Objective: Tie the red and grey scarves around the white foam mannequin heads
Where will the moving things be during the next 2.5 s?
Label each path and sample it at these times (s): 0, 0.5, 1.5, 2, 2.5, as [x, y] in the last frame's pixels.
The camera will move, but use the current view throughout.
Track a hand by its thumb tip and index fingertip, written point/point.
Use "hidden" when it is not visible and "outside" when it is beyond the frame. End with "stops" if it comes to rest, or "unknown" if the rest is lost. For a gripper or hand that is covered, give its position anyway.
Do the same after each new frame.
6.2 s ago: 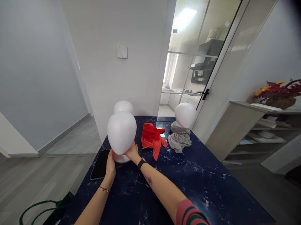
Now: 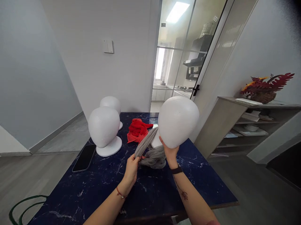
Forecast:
white foam mannequin head: [176, 124] [183, 127] [173, 133] [184, 127] [193, 132]
grey scarf: [150, 153] [143, 164] [165, 189] [158, 176] hidden
left hand: [142, 158]/[142, 156] [110, 169]/[113, 169] [165, 187]/[171, 173] [157, 171]/[157, 166] unknown
right hand: [161, 138]/[170, 131] [175, 142]/[177, 135] [175, 147]/[168, 141] [178, 142]/[173, 134] [195, 140]/[191, 134]

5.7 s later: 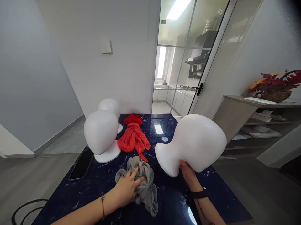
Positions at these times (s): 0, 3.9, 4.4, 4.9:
white foam mannequin head: [193, 144] [76, 186] stops
grey scarf: [140, 179] [137, 168] stops

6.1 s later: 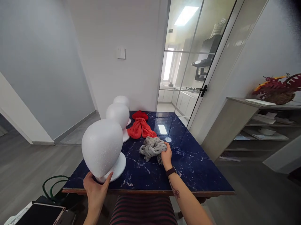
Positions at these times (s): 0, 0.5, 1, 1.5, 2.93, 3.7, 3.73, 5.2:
white foam mannequin head: [103, 150] [103, 150] [103, 150] [103, 150] [104, 152] [147, 133] [147, 133] [151, 134]
grey scarf: [153, 148] [156, 143] [158, 131] [154, 150] [172, 142] [177, 142] [177, 142] [182, 157]
left hand: [110, 175]/[97, 174] [152, 155]/[150, 142] [134, 145]/[136, 142] [139, 144]/[139, 145] [115, 169]/[107, 161] [152, 150]/[142, 139] [152, 150]/[142, 139] [179, 166]/[177, 160]
right hand: [163, 149]/[162, 144] [159, 132]/[159, 134] [176, 105]/[175, 103] [170, 144]/[166, 136] [172, 144]/[172, 140] [174, 145]/[177, 141] [174, 144]/[177, 141] [191, 139]/[187, 141]

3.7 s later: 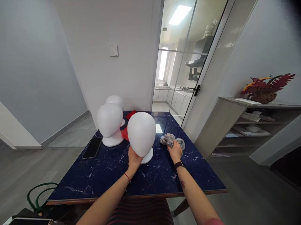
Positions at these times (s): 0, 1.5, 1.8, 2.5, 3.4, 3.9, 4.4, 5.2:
grey scarf: [172, 142] [177, 158] [179, 154] [172, 161] [189, 129] [192, 126] [193, 133] [190, 122]
left hand: [146, 152]/[136, 141] [174, 169]/[172, 162] [160, 173]/[160, 171] [133, 167]/[135, 163] [170, 148]/[175, 140] [175, 143]/[176, 140] [179, 117]/[184, 123] [220, 99]/[235, 82]
right hand: [169, 145]/[172, 141] [185, 140]/[181, 142] [201, 135]/[199, 135] [204, 132]/[203, 131] [225, 61]/[225, 63] [226, 49]/[223, 58] [210, 91]/[216, 89] [192, 124]/[182, 135]

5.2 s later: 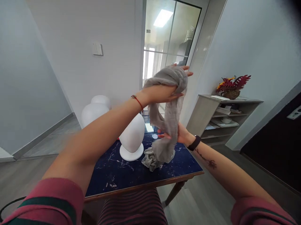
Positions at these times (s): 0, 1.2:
grey scarf: [167, 116] [168, 108]
left hand: [185, 95]/[194, 82] [123, 93]/[124, 88]
right hand: [170, 118]/[162, 127] [185, 112]/[187, 115]

